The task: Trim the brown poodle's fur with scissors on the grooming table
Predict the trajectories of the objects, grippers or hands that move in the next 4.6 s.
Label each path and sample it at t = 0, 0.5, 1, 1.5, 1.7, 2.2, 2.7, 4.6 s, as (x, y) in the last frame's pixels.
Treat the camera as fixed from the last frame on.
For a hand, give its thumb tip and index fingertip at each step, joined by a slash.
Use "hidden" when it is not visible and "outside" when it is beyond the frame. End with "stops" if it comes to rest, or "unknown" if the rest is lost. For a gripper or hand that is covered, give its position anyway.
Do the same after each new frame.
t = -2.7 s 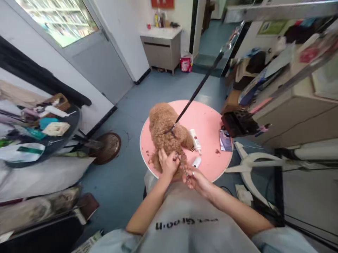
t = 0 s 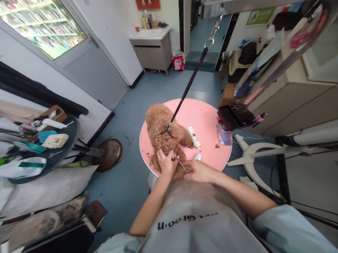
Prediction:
left hand: (176, 156)/(173, 151) (176, 157)/(172, 151) (176, 156)/(172, 151) (176, 157)/(173, 151) (176, 157)/(173, 151) (176, 157)/(174, 151) (176, 157)/(173, 152) (136, 159)/(142, 154)
right hand: (187, 175)/(183, 172) (186, 173)/(183, 170) (186, 172)/(181, 169) (185, 171)/(183, 169) (185, 172)/(184, 169) (186, 172)/(184, 169) (186, 171)/(184, 170) (169, 156)/(172, 144)

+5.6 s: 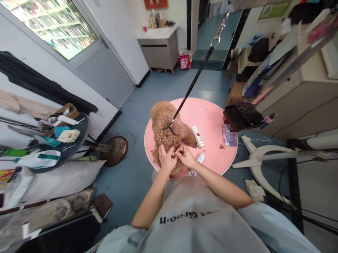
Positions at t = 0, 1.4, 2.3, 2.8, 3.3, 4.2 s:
small metal grooming scissors: hidden hidden (188, 152) (186, 169) stops
right hand: (176, 153)/(175, 155) (176, 151)/(176, 154) (180, 156)/(183, 159) (187, 182)/(182, 172) (183, 175)/(180, 171) (184, 170)/(181, 166)

